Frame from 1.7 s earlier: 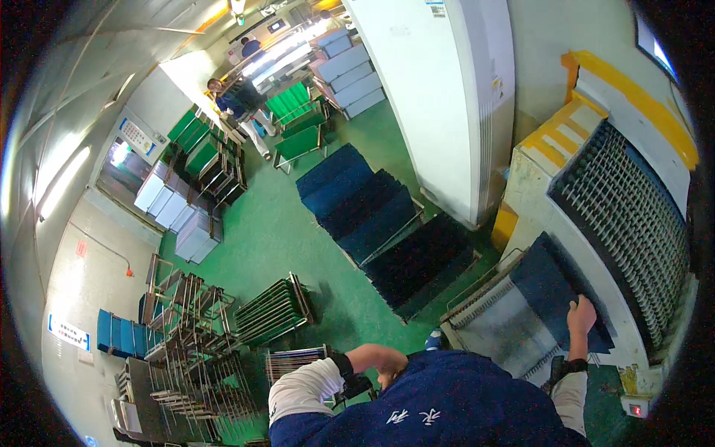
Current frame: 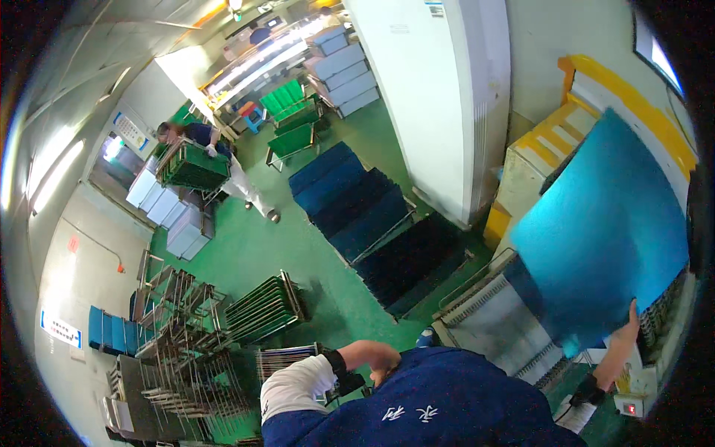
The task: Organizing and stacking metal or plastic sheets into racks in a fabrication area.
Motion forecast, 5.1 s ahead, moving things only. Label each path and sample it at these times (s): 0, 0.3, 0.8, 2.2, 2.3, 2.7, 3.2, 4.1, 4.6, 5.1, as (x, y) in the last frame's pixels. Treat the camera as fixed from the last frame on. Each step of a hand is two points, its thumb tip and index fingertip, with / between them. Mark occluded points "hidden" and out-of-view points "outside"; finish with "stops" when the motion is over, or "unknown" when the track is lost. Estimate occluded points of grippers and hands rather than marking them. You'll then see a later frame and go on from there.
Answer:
blue sheet: (603, 235) (599, 253) (628, 260) (644, 208) stops
blue sheet: (525, 285) (525, 285) (525, 285) (525, 285) (525, 285) (553, 294) (547, 292) (547, 294) (551, 290) (601, 255)
left hand: (377, 384)/(387, 381) (382, 368)/(394, 370) (386, 363)/(391, 367) (391, 361)/(393, 364) (388, 365)/(391, 366) (374, 386)/(377, 378) (377, 391)/(387, 385) (381, 390)/(395, 375) (378, 392)/(391, 380) (374, 365)/(385, 358)
right hand: (623, 318)/(637, 303) (621, 312)/(618, 309) (636, 308)/(634, 300) (589, 278)/(591, 275) (579, 289)/(581, 286) (563, 309)/(568, 308) (573, 299)/(582, 288) (574, 301)/(584, 291) (586, 300)/(596, 289) (627, 311)/(626, 312)

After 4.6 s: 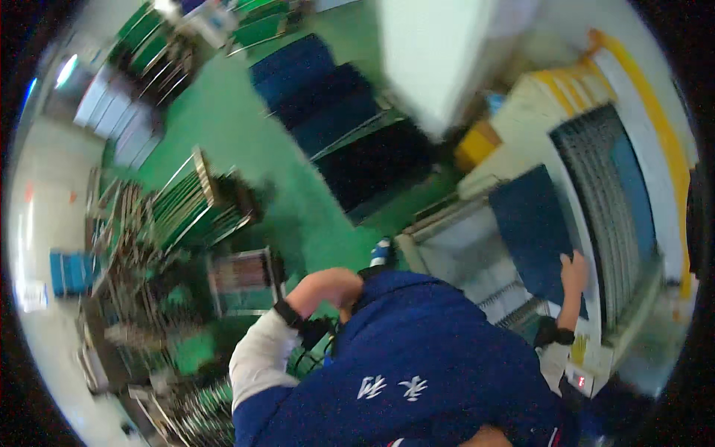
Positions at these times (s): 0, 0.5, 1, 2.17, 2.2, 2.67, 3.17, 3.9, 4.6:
blue sheet: (534, 235) (588, 221) (590, 248) (598, 233) (597, 231) (599, 234) (612, 213) stops
left hand: (342, 318)/(356, 304) (341, 289)/(353, 280) (367, 265)/(371, 264) (360, 263)/(362, 263) (360, 263)/(361, 262) (362, 254)/(363, 254) (430, 204)/(430, 204) (430, 202)/(423, 196) (421, 212)/(419, 202)
right hand: (565, 258)/(576, 251) (607, 289)/(603, 289) (582, 296)/(577, 290) (582, 261)/(574, 258) (582, 260)/(574, 257) (583, 260)/(573, 257) (470, 325)/(460, 330) (445, 341)/(429, 333) (442, 324)/(431, 325)

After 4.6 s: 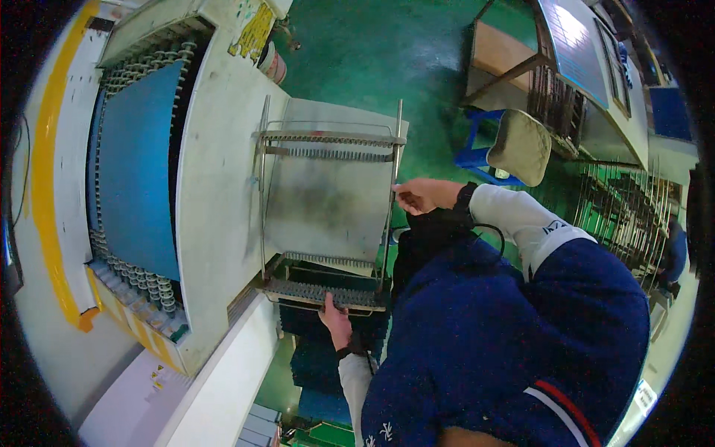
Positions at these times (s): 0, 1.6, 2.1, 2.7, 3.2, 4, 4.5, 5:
slotted metal rack: (330, 218) (342, 200) (336, 206) (344, 199) (336, 191) (460, 317) (510, 317) (586, 312)
left hand: (334, 297)/(328, 299) (357, 269)/(356, 275) (355, 280)/(354, 287) (364, 283)/(364, 290) (371, 270)/(369, 278) (516, 298)/(521, 294) (552, 280)/(559, 269) (611, 264)/(614, 255)
right hand: (392, 189)/(403, 200) (270, 172)/(273, 162) (262, 165)/(262, 162) (264, 127)/(252, 121) (314, 126)/(297, 117) (398, 340)/(392, 329) (462, 364)/(452, 360) (551, 366)/(545, 366)

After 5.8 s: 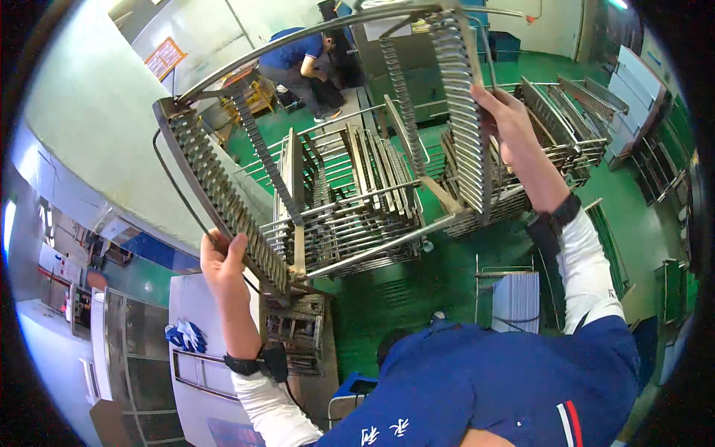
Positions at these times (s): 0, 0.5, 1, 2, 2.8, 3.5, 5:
slotted metal rack: (330, 151) (329, 125) (340, 144) (337, 137) (341, 140) (374, 176) hidden
left hand: (242, 235)/(231, 238) (261, 157)/(253, 158) (286, 160)/(283, 164) (276, 164)/(277, 164) (274, 163)/(272, 154) (396, 220)/(400, 215) (510, 384)/(504, 381)
right hand: (477, 90)/(474, 98) (396, 71)/(407, 81) (391, 110)/(399, 115) (414, 131)/(419, 137) (424, 135)/(428, 133) (515, 366)/(507, 371) outside

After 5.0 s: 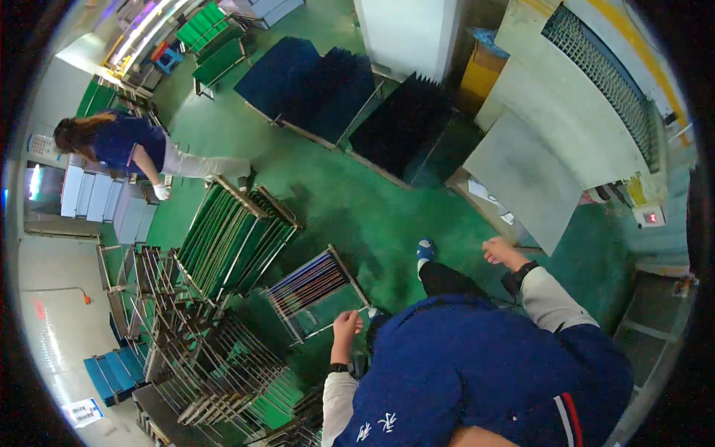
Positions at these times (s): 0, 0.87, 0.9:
left hand: (355, 312)/(357, 314) (358, 226)/(359, 233) (358, 218)/(359, 226)
right hand: (484, 243)/(484, 250) (495, 185)/(495, 188) (495, 182)/(495, 186)

